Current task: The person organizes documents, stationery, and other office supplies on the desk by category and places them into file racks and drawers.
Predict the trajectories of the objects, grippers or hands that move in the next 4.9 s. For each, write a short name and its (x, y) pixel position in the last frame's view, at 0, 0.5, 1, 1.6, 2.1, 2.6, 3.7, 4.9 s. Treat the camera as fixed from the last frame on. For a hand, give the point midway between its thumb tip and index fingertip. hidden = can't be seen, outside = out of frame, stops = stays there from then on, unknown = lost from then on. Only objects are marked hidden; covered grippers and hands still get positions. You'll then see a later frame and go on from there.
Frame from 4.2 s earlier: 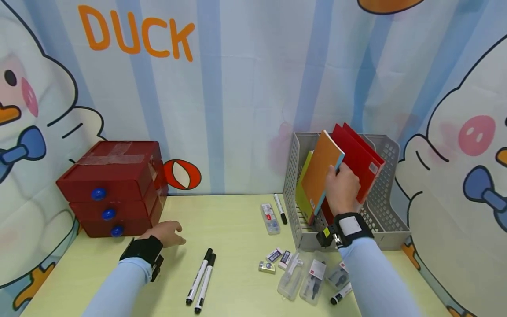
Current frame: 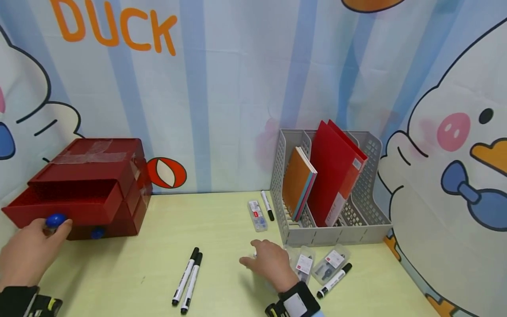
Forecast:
red drawer with blue knob: (65, 205) (59, 215) stops
yellow eraser: hidden hidden hidden hidden hidden hidden (212, 264) (186, 225)
left hand: (73, 225) (68, 240) (115, 257) (163, 248) (172, 245) (172, 249) (210, 257) (186, 223)
right hand: (246, 246) (244, 245) (232, 254) (187, 298) unknown

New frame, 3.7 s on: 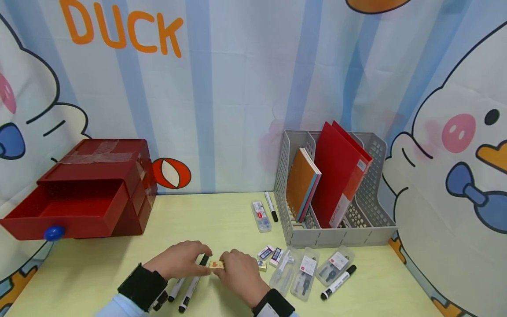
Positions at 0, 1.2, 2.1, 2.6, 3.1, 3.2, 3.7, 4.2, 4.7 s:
yellow eraser: (216, 264) (191, 225) (103, 191) hidden hidden hidden hidden hidden hidden
yellow-green eraser: (261, 265) hidden hidden hidden hidden hidden (253, 265) (249, 266) (243, 266)
left hand: (214, 257) (191, 223) (111, 197) unknown
right hand: (221, 261) (230, 261) (234, 257) (236, 259) (250, 248) (253, 246) (257, 255) (259, 257) (251, 259)

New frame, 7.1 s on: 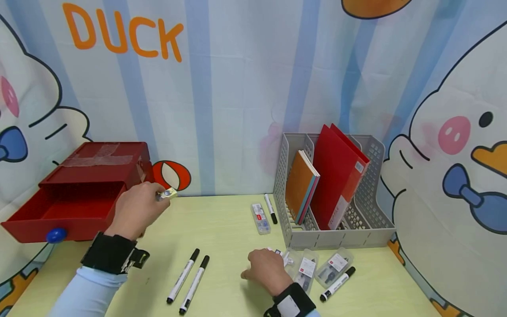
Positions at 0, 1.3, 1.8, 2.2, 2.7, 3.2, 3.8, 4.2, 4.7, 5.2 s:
yellow-green eraser: (166, 194) (105, 197) hidden hidden hidden (108, 206) stops
white eraser with purple sleeve: (264, 253) (264, 253) (264, 253) (264, 253) (264, 253) (264, 253) (259, 256) (259, 256) (258, 258) (248, 261)
left hand: (171, 196) (111, 199) unknown
right hand: (247, 263) (248, 263) (248, 262) (248, 261) (257, 253) (265, 250) (263, 251) (264, 252) (263, 252) (253, 255)

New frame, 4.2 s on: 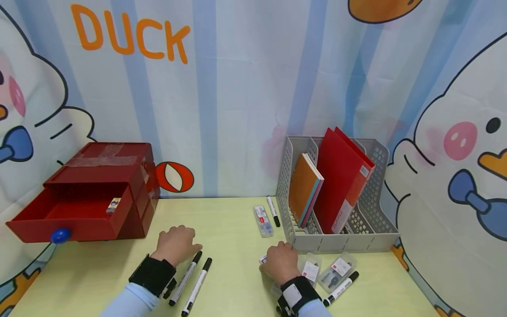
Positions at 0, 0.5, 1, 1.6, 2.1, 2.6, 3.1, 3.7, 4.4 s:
white eraser with purple sleeve: (263, 260) (262, 261) (252, 265) (235, 263) (231, 263) (232, 258) (231, 257) (211, 235) (157, 195)
left hand: (201, 237) (206, 239) (213, 240) (227, 246) (231, 254) (233, 257) (230, 256) (211, 236) (161, 203)
right hand: (266, 256) (265, 256) (255, 258) (238, 259) (232, 260) (231, 261) (229, 261) (240, 263) (248, 267)

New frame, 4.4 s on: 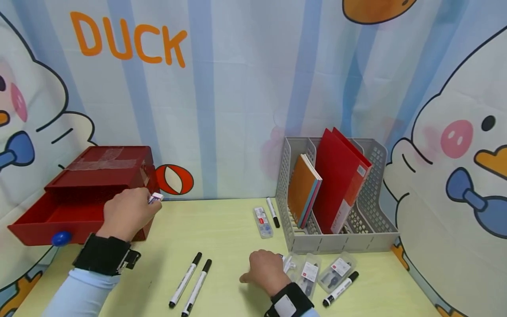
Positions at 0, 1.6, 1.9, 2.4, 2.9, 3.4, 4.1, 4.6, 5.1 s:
white eraser with purple sleeve: (156, 197) hidden hidden hidden (103, 211) stops
white eraser with purple sleeve: hidden hidden hidden hidden hidden (275, 263) (270, 263) (254, 260) (240, 260)
right hand: (247, 268) (253, 266) (257, 262) (266, 258) (272, 260) (276, 257) (270, 258) (254, 255) (240, 254)

